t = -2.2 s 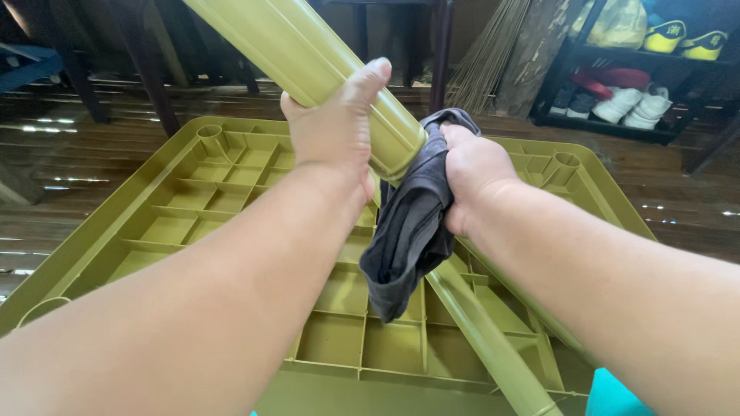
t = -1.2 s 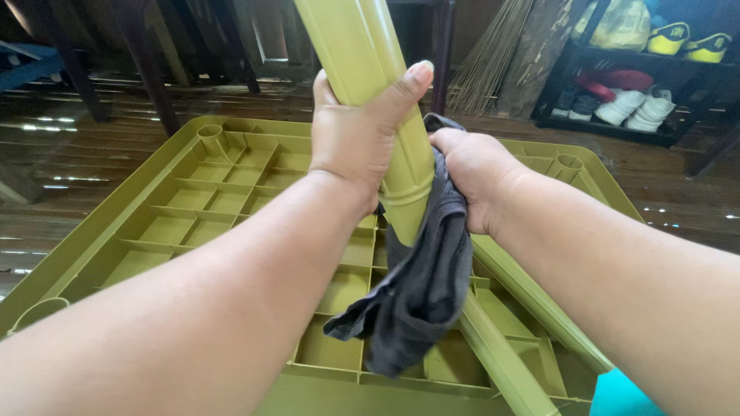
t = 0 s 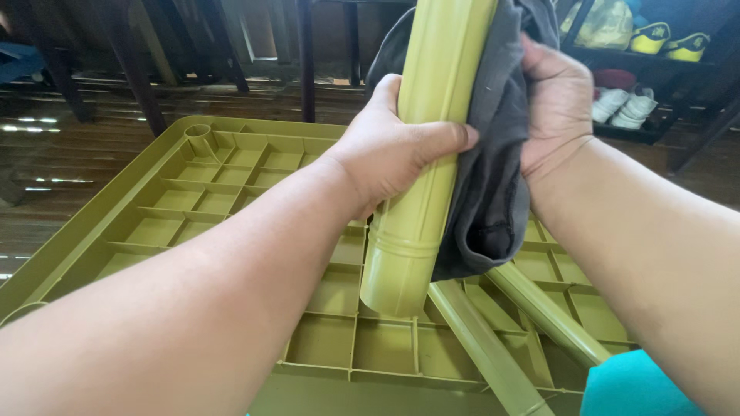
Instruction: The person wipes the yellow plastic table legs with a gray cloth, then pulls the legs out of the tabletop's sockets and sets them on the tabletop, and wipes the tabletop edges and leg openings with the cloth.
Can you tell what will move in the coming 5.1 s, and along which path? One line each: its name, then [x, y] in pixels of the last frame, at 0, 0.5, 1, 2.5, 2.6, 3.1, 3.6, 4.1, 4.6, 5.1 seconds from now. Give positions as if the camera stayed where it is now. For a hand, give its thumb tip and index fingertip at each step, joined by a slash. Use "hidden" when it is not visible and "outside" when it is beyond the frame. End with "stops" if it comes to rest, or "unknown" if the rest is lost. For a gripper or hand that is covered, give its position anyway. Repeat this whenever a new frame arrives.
yellow plastic table leg: [449, 40] [463, 44] [452, 124] [384, 161] [380, 162] [364, 168] [354, 158] [359, 153] [354, 171] [331, 165]
gray cloth: [491, 144] [476, 183] [505, 162] [442, 184] [433, 185] [413, 195] [420, 173] [502, 115] [503, 161] [493, 155]
left hand: [474, 132]/[441, 90] [451, 150]/[425, 91] [425, 207]/[408, 121] [330, 217]/[348, 157] [330, 217]/[347, 157] [331, 208]/[343, 156] [343, 201]/[339, 150] [356, 194]/[338, 153] [359, 205]/[359, 151] [345, 188]/[356, 146]
right hand: [518, 26]/[482, 27] [527, 58]/[471, 66] [598, 6]/[511, 40] [480, 94]/[478, 100] [472, 92]/[467, 95] [437, 115]/[429, 121] [451, 84]/[442, 90] outside [513, 45]/[512, 54] [505, 35]/[510, 39]

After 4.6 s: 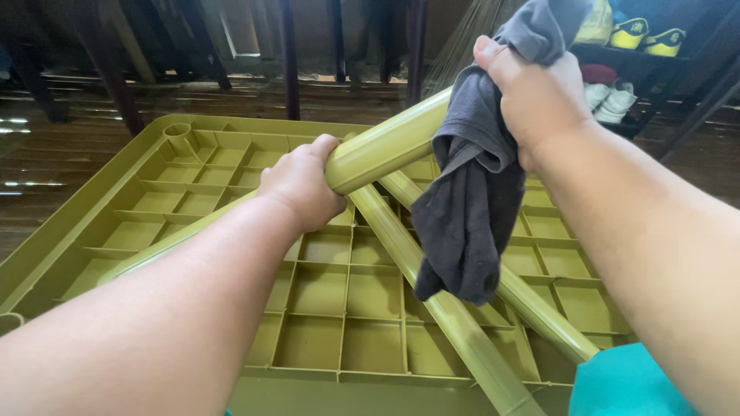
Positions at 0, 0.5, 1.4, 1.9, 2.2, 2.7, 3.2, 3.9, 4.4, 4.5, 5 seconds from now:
yellow plastic table leg: [335, 169] [312, 163] [274, 188] [272, 208] [265, 212] [267, 211] [265, 170] [280, 174] [266, 171] [263, 164] [252, 141]
gray cloth: [480, 156] [471, 150] [419, 163] [417, 201] [417, 212] [419, 197] [414, 171] [442, 128] [415, 180] [415, 169] [378, 126]
left hand: [342, 203]/[340, 149] [327, 185]/[337, 143] [357, 184]/[351, 142] [356, 203]/[355, 160] [351, 207]/[358, 170] [355, 200]/[359, 161] [346, 141]/[344, 109] [348, 175]/[346, 134] [346, 164]/[343, 118] [346, 156]/[341, 107] [337, 107]/[317, 68]
right hand: [486, 44]/[486, 53] [479, 34]/[483, 39] [389, 124]/[405, 116] [403, 121]/[410, 121] [409, 125]/[405, 138] [419, 116]/[412, 126] [470, 78]/[442, 89] [416, 104]/[416, 82] [424, 59]/[423, 58] [430, 58]/[424, 62] [428, 27]/[392, 41]

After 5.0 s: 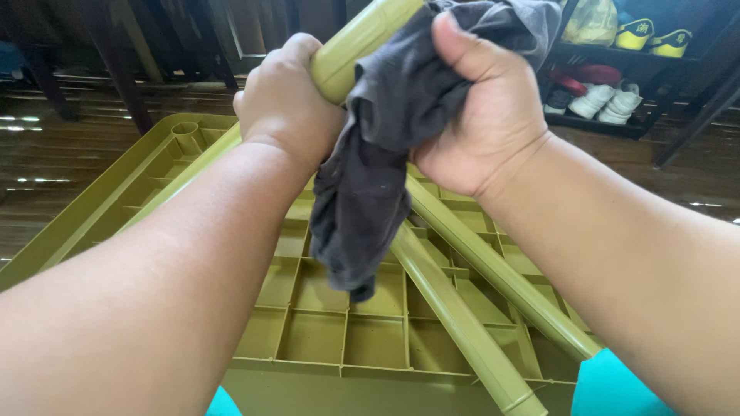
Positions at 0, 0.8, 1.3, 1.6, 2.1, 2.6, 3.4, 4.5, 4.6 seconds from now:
yellow plastic table leg: [260, 136] [305, 154] [351, 150] [365, 146] [379, 136] [358, 124] [338, 107] [342, 78] [346, 71]
gray cloth: [387, 121] [430, 129] [495, 102] [485, 99] [440, 111] [420, 107] [398, 155] [370, 216] [371, 216]
left hand: [346, 101]/[326, 62] [388, 139]/[386, 65] [368, 181]/[354, 135] [391, 179]/[373, 131] [405, 143]/[391, 78] [407, 125]/[382, 64] [388, 10]/[357, 14] [382, 81]/[358, 76] [385, 46]/[366, 40]
right hand: [442, 18]/[404, 33] [455, 25]/[448, 33] outside outside outside outside [404, 73]/[386, 74] [349, 184]/[340, 165] [346, 197]/[340, 176]

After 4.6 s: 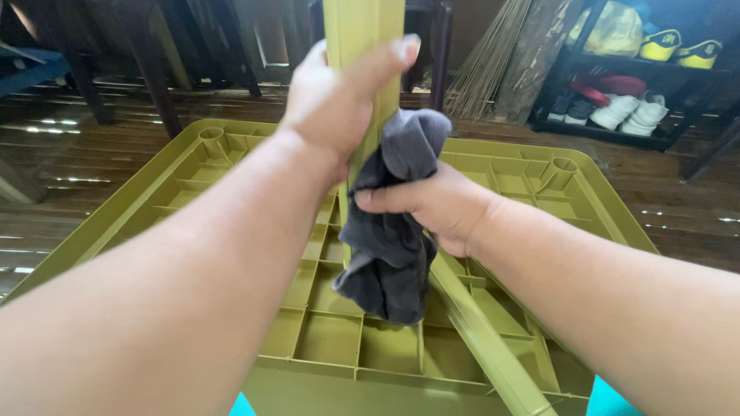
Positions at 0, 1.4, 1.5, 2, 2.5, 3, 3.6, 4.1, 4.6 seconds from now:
yellow plastic table leg: [364, 75] [395, 28] [394, 19] [400, 18] [409, 23] [385, 24] [395, 23] [400, 22] [508, 69]
gray cloth: [391, 220] [392, 203] [384, 211] [410, 199] [413, 202] [420, 197] [409, 198] [424, 164] [555, 116]
left hand: [403, 49]/[384, 43] outside/[415, 2] outside [461, 6]/[443, 1] [423, 3]/outside [427, 15]/outside outside/[415, 6] [408, 0]/outside [488, 175]/[450, 106]
right hand: [365, 201]/[359, 179] [380, 158]/[373, 126] [374, 172]/[368, 139] [387, 168]/[384, 126] [409, 165]/[385, 135] [375, 172]/[384, 116] [405, 111]/[386, 100] [461, 31]/[412, 67] outside

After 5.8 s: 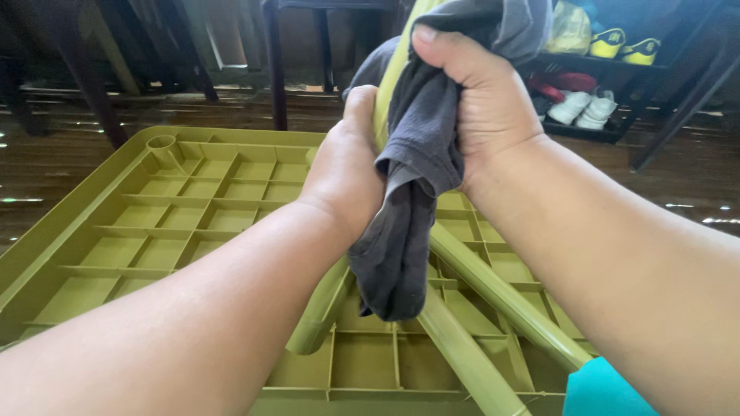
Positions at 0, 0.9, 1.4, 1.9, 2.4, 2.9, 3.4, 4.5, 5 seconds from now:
yellow plastic table leg: [382, 133] [372, 128] [361, 128] [370, 122] [394, 122] [390, 127] [381, 134] [374, 148] [370, 160]
gray cloth: [419, 150] [414, 152] [407, 161] [409, 177] [428, 200] [419, 202] [413, 204] [410, 209] [413, 201]
left hand: [381, 95]/[400, 105] [426, 136]/[391, 92] [391, 117]/[385, 83] [388, 117]/[387, 83] [410, 149]/[412, 92] [415, 150]/[415, 89] [413, 141]/[388, 97] [417, 146]/[375, 92] [413, 152]/[364, 94]
right hand: [429, 35]/[417, 38] [409, 31]/[396, 36] [438, 1]/[386, 26] [459, 7]/[385, 31] [438, 38]/[399, 59] [426, 51]/[386, 75] [429, 51]/[440, 43] [386, 24]/[376, 11] [382, 20]/[385, 30]

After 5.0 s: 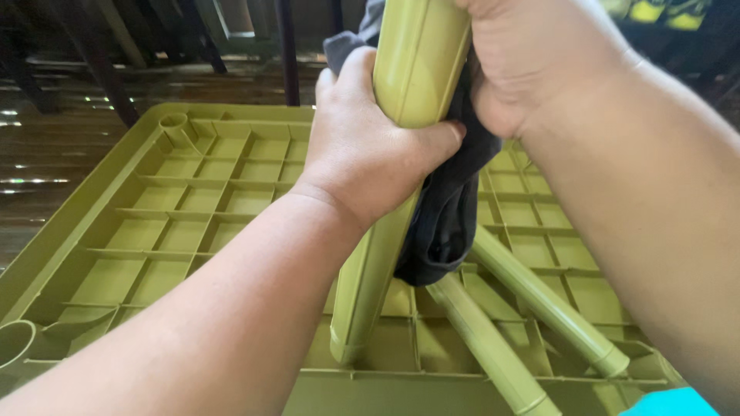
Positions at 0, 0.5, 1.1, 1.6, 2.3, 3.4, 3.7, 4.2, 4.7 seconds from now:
yellow plastic table leg: [402, 144] [383, 157] [414, 127] [390, 44] hidden hidden hidden hidden hidden
gray cloth: [449, 191] [417, 173] [334, 52] outside hidden hidden hidden hidden hidden
left hand: [452, 135]/[396, 65] [435, 151]/[378, 63] [475, 160]/[398, 22] [458, 90]/outside unknown

